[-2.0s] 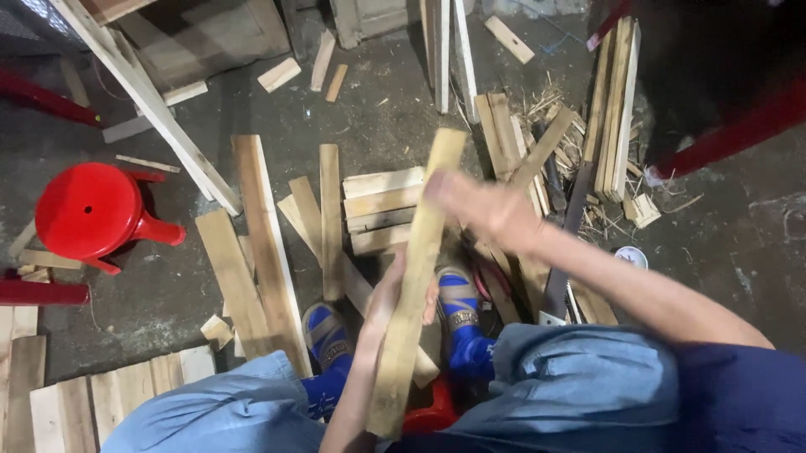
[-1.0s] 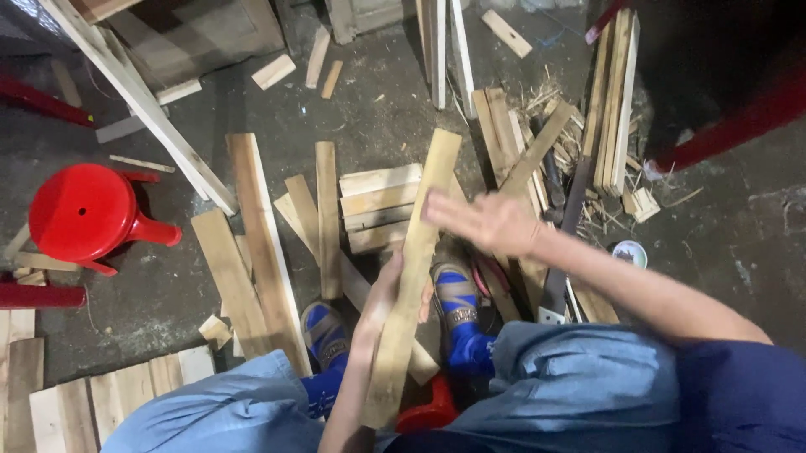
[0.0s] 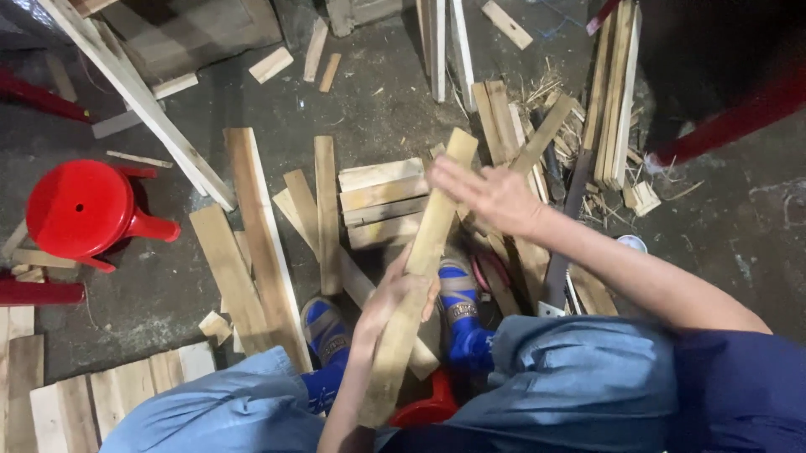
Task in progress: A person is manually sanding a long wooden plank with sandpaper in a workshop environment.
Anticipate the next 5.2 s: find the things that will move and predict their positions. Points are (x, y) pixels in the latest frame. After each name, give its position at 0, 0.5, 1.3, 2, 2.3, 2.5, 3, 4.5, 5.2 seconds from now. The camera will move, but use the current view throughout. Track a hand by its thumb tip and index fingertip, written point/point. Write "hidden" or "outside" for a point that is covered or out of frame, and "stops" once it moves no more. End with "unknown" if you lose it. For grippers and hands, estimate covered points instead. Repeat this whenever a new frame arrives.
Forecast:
long pale wooden plank: (422, 267) (415, 255) (431, 264) (436, 261) (436, 261) (438, 262) (431, 258) (430, 246) (434, 249)
small brown sandpaper piece: (442, 172) (420, 230) (464, 151) (459, 156) (472, 143) (480, 131) (458, 150) (453, 175) (457, 170)
left hand: (431, 283)/(437, 231) (422, 278)/(421, 239) (432, 284)/(431, 235) (438, 285)/(440, 237) (438, 284)/(439, 237) (440, 285)/(440, 237) (435, 284)/(434, 236) (432, 277)/(427, 227) (433, 280)/(429, 229)
right hand: (453, 197)/(431, 185) (441, 231)/(414, 224) (467, 172)/(450, 157) (478, 172)/(451, 157) (488, 167)/(458, 147) (495, 155)/(466, 133) (478, 165)/(449, 145) (483, 178)/(450, 162) (473, 191)/(442, 178)

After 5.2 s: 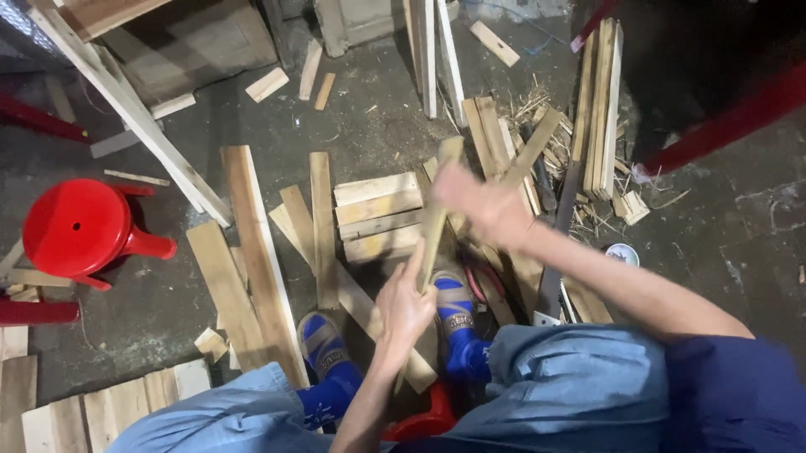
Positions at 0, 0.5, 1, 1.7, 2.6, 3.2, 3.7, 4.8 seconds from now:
long pale wooden plank: (426, 259) (424, 274) (423, 271) (421, 273) (423, 274) (423, 274) (422, 275) (453, 225)
small brown sandpaper piece: (446, 181) (437, 195) (454, 160) (451, 165) (449, 169) (452, 155) (442, 171) (465, 161)
left hand: (426, 290)/(420, 240) (431, 282)/(439, 256) (429, 286)/(440, 261) (429, 286)/(439, 264) (432, 289)/(440, 262) (433, 290)/(443, 268) (428, 287)/(437, 265) (430, 285)/(433, 246)
right hand: (462, 201)/(432, 190) (457, 212)/(428, 204) (477, 184)/(441, 175) (474, 183)/(440, 171) (465, 181)/(437, 155) (471, 178)/(442, 151) (451, 204)/(424, 184) (480, 177)/(451, 162)

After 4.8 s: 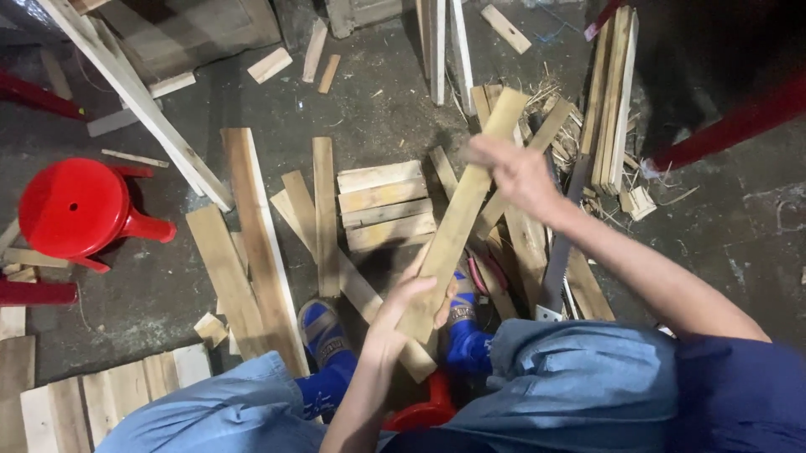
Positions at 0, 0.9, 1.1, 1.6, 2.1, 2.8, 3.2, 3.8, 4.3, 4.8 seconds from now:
long pale wooden plank: (461, 216) (442, 205) (436, 203) (448, 202) (445, 198) (467, 211) (468, 212) (490, 219) (449, 203) (440, 195)
small brown sandpaper piece: (475, 151) (456, 181) (432, 227) (446, 197) (436, 234) (485, 157) (490, 140) (545, 99) (461, 177) (426, 240)
left hand: (436, 277)/(439, 238) (425, 273)/(432, 233) (415, 265)/(431, 235) (420, 259)/(418, 285) (420, 263)/(443, 252) (439, 251)/(448, 287) (442, 266)/(463, 276) (453, 282)/(479, 261) (422, 261)/(447, 237) (415, 259)/(442, 239)
right hand: (490, 168)/(460, 152) (482, 203)/(454, 186) (459, 241)/(432, 231) (465, 220)/(440, 206) (467, 237)/(435, 226) (511, 151)/(488, 129) (522, 160)/(499, 129) (549, 123)/(537, 96) (476, 199)/(445, 181) (461, 234)/(440, 226)

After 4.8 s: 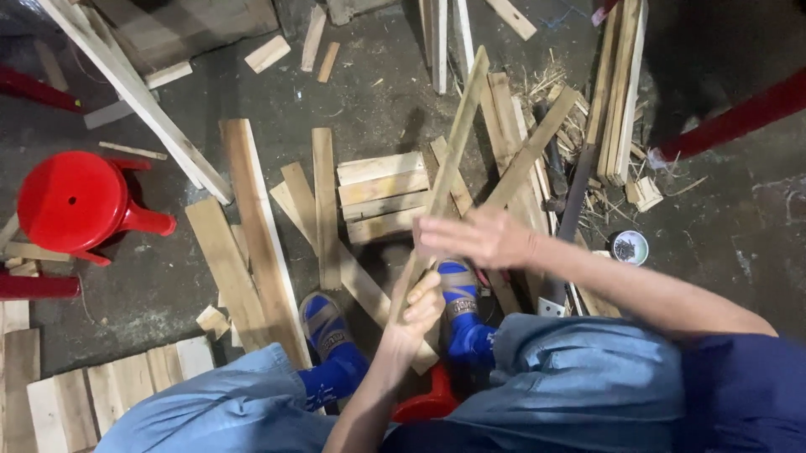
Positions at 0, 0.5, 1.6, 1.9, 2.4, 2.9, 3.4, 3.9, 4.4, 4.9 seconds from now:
long pale wooden plank: (440, 190) (451, 198) (436, 196) (452, 197) (466, 209) (485, 222) (459, 207) (464, 209) (463, 210) (441, 209)
small brown sandpaper piece: (426, 235) (466, 163) (428, 244) (433, 214) (477, 135) (539, 93) (484, 135) (503, 113) (486, 128) (446, 178)
left hand: (414, 255)/(442, 235) (443, 257)/(425, 230) (435, 265)/(423, 224) (440, 270)/(433, 228) (448, 284)/(440, 235) (458, 294)/(453, 242) (446, 284)/(436, 236) (447, 286)/(437, 233) (441, 284)/(437, 234) (434, 281)/(421, 229)
right hand: (461, 229)/(439, 222) (484, 193)/(453, 172) (463, 238)/(427, 233) (464, 219)/(430, 208) (491, 151)/(461, 135) (546, 121)/(527, 94) (505, 141)/(482, 113) (513, 148)/(489, 113) (486, 157)/(468, 134) (472, 189)/(447, 171)

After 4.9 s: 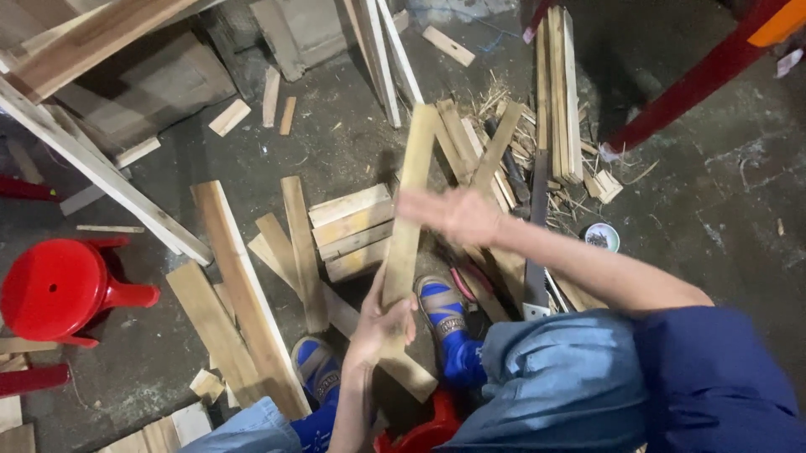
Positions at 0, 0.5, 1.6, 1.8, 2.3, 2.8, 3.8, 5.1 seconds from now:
long pale wooden plank: (407, 235) (415, 235) (402, 225) (407, 227) (404, 227) (406, 231) (428, 229) (403, 229)
small brown sandpaper piece: (407, 205) (417, 179) (399, 225) (408, 199) (407, 213) (405, 211) (443, 150) (406, 199)
left hand: (411, 306)/(391, 257) (414, 307)/(397, 258) (375, 280)/(406, 267) (405, 283)/(397, 257) (410, 298)/(397, 259) (406, 295)/(396, 261) (418, 305)/(414, 264) (402, 298)/(396, 260)
right hand: (433, 212)/(406, 199) (409, 189)/(412, 204) (420, 235)/(391, 230) (422, 216)/(392, 208) (427, 218)/(395, 208) (421, 224)/(393, 214) (468, 163)/(439, 142) (433, 209)/(401, 197)

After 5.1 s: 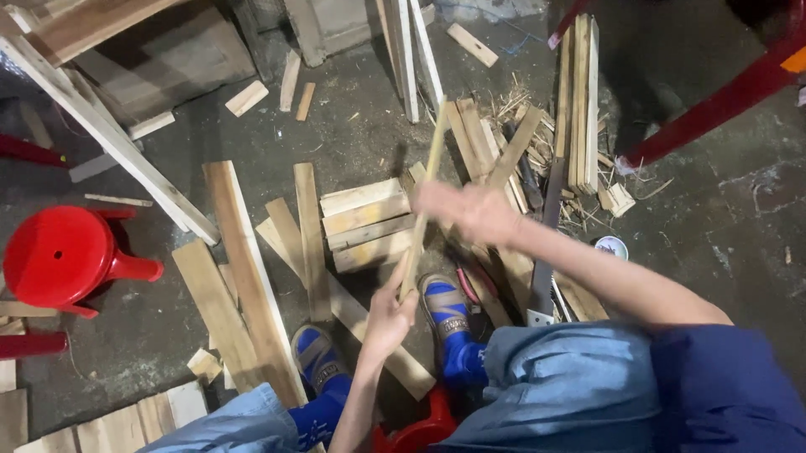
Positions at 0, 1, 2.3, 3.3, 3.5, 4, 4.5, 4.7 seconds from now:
long pale wooden plank: (421, 226) (404, 215) (404, 222) (387, 222) (388, 222) (391, 222) (398, 226) (398, 217)
small brown sandpaper piece: (426, 198) (408, 229) (401, 239) (383, 287) (381, 306) (384, 325) (406, 249) (411, 242)
left hand: (414, 295)/(411, 257) (392, 273)/(400, 252) (394, 273)/(407, 255) (381, 274)/(387, 250) (383, 270)/(388, 248) (385, 272)/(388, 252) (374, 265)/(403, 280) (377, 270)/(408, 289)
right hand: (452, 210)/(421, 195) (438, 235)/(411, 226) (422, 254)/(397, 245) (408, 310)/(378, 309) (400, 319)/(375, 307) (402, 324)/(375, 329) (428, 260)/(396, 259) (435, 249)/(407, 241)

